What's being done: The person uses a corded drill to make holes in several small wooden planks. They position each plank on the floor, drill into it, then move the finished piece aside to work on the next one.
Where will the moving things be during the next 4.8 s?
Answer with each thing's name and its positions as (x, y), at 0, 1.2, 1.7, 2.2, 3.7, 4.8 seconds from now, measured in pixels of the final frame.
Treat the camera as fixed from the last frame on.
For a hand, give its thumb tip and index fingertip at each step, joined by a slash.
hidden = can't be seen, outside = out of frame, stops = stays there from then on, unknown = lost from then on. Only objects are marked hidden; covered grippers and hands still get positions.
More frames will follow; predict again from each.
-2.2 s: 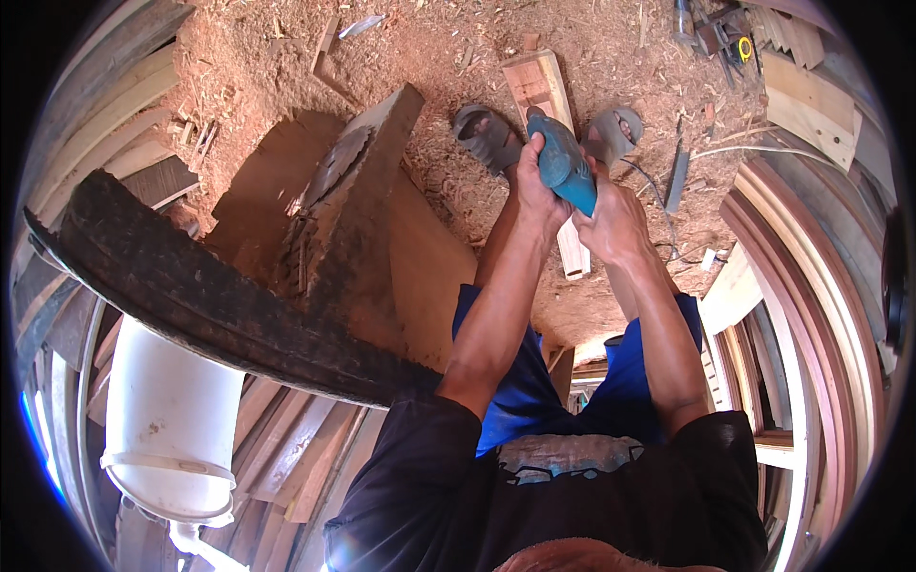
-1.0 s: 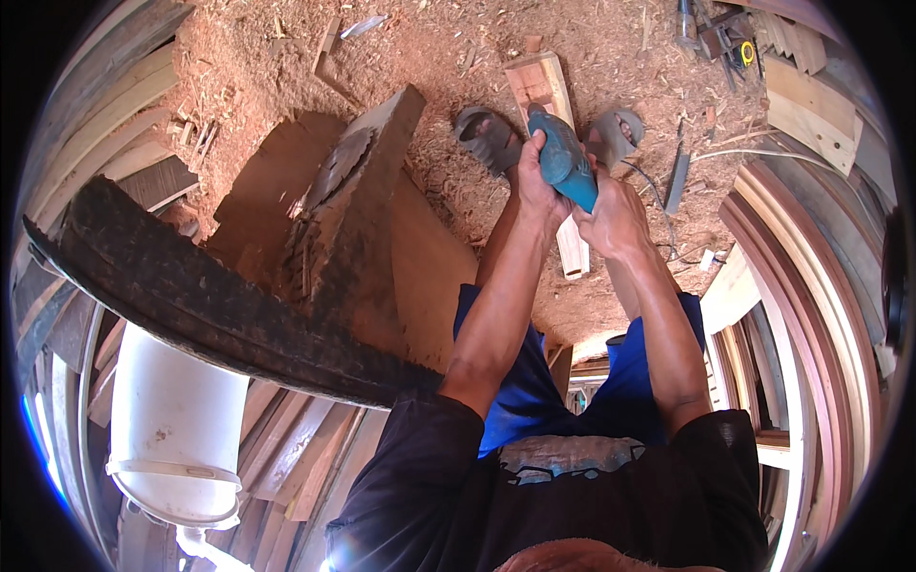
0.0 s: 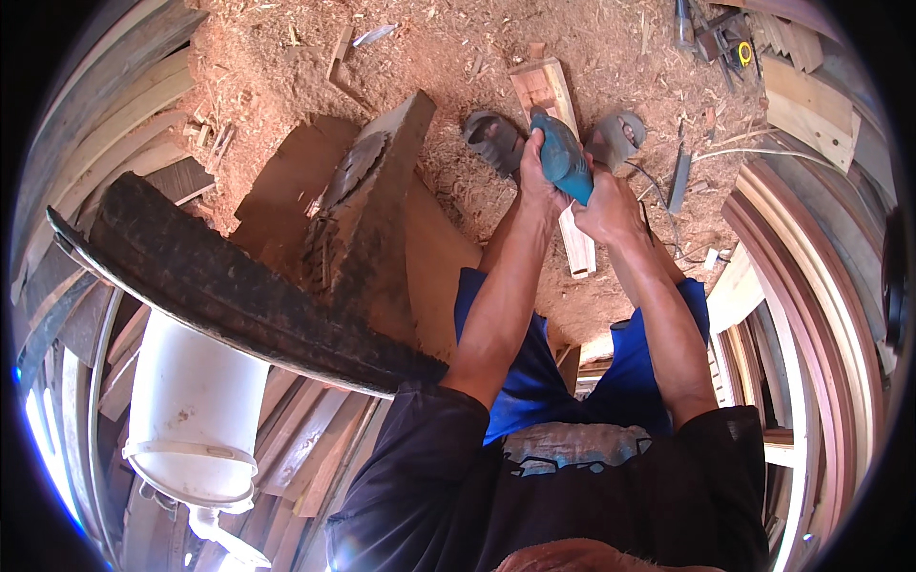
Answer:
teal corded drill: (563, 157) (586, 163) (584, 158) (569, 161) (584, 158) (584, 149)
left hand: (532, 129)/(566, 134) (558, 129)/(594, 132) (558, 127)/(592, 131) (539, 139)/(578, 133) (559, 126)/(588, 133) (555, 117)/(588, 124)
right hand: (582, 203)/(592, 179) (606, 214)/(619, 162) (608, 206)/(614, 179) (589, 216)/(608, 178) (601, 207)/(610, 171) (602, 196)/(610, 176)

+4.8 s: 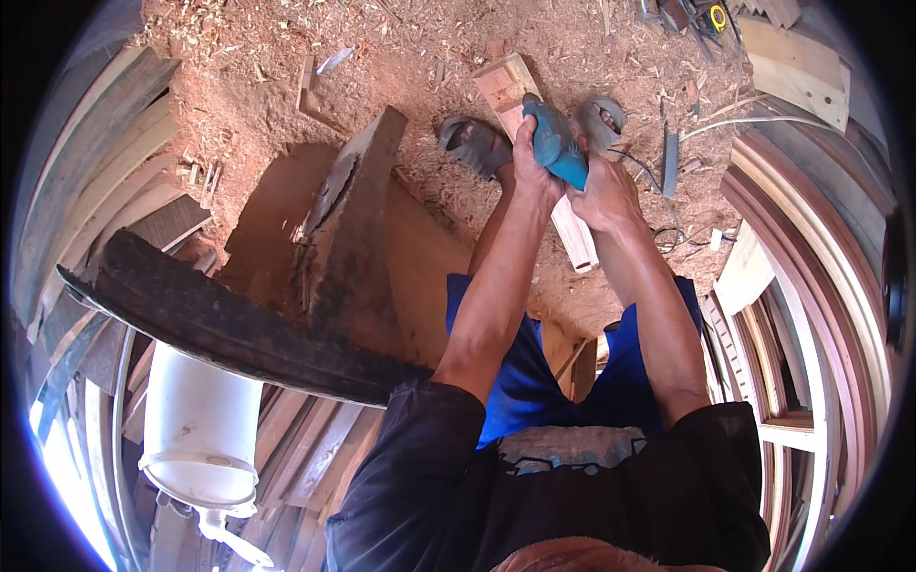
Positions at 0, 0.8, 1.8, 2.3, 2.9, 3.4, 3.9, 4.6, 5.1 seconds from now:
teal corded drill: (555, 143) (550, 141) (560, 143) (535, 172) (533, 166) (538, 162) (537, 157) (542, 154) (535, 149)
left hand: (521, 114)/(558, 116) (521, 114)/(557, 116) (524, 119)/(560, 114) (502, 147)/(536, 145) unknown
right hand: (579, 189)/(586, 167) (565, 191)/(584, 165) (582, 186)/(592, 162) (561, 223)/(570, 180) (556, 211)/(562, 178) (566, 204)/(569, 166) (561, 201)/(568, 157) (566, 198)/(568, 166) (560, 196)/(566, 167)

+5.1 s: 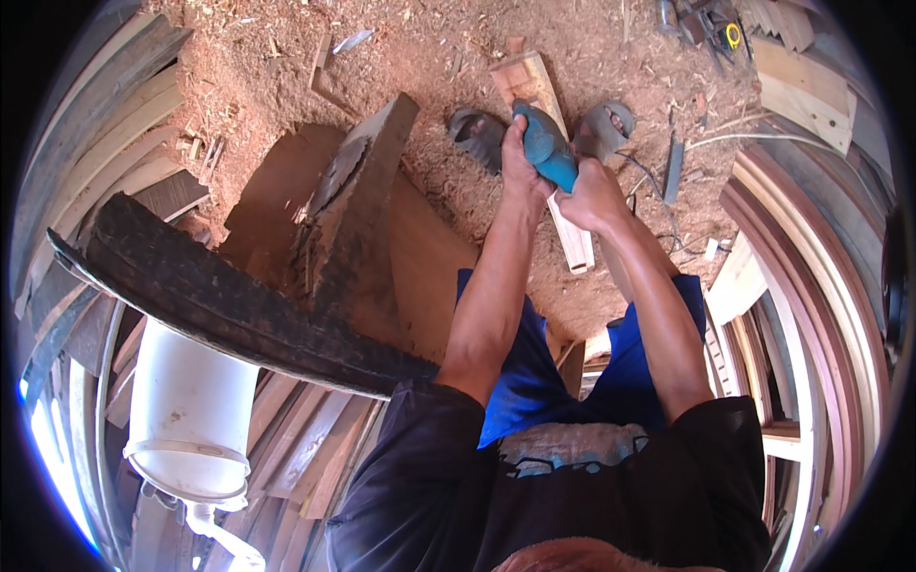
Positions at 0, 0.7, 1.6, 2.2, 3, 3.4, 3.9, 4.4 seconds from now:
teal corded drill: (547, 147) (542, 150) (544, 150) (538, 143) (541, 142) (546, 140) (564, 153) (551, 144)
left hand: (518, 118)/(544, 122) (511, 118)/(539, 117) (512, 121)/(544, 123) (503, 113)/(538, 115) (506, 116)/(543, 119) (510, 118)/(550, 115) (524, 129)/(564, 124) (513, 120)/(553, 118)
right hand: (569, 194)/(576, 167) (564, 194)/(572, 174) (565, 196)/(571, 172) (562, 188)/(572, 173) (563, 188)/(570, 166) (573, 185)/(582, 158) (596, 191)/(593, 173) (576, 188)/(579, 164)

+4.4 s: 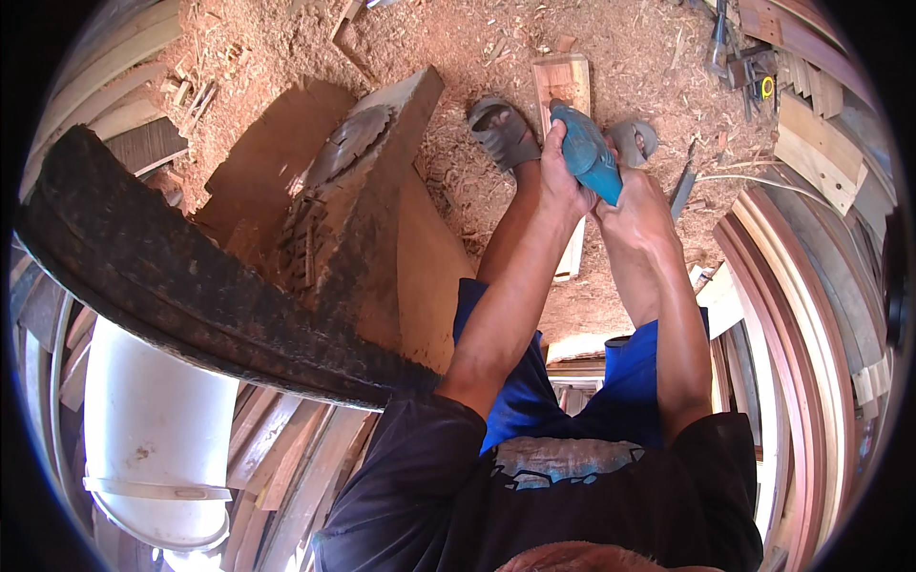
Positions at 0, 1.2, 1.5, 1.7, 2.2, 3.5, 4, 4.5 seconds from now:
teal corded drill: (588, 153) (570, 136) (572, 137) (578, 146) (590, 189) (591, 166) (593, 163) (598, 158)
left hand: (551, 120)/(592, 127) (536, 107)/(574, 115) (537, 105)/(577, 115) (542, 117)/(581, 120) (561, 153)/(596, 160) (563, 130)/(598, 141) (567, 125)/(598, 137) (572, 118)/(598, 128)
right hand: (608, 203)/(613, 179) (574, 186)/(595, 169) (591, 184)/(600, 165) (602, 196)/(607, 173) (607, 245)/(621, 201) (613, 219)/(625, 172) (610, 215)/(619, 185) (614, 209)/(620, 197)

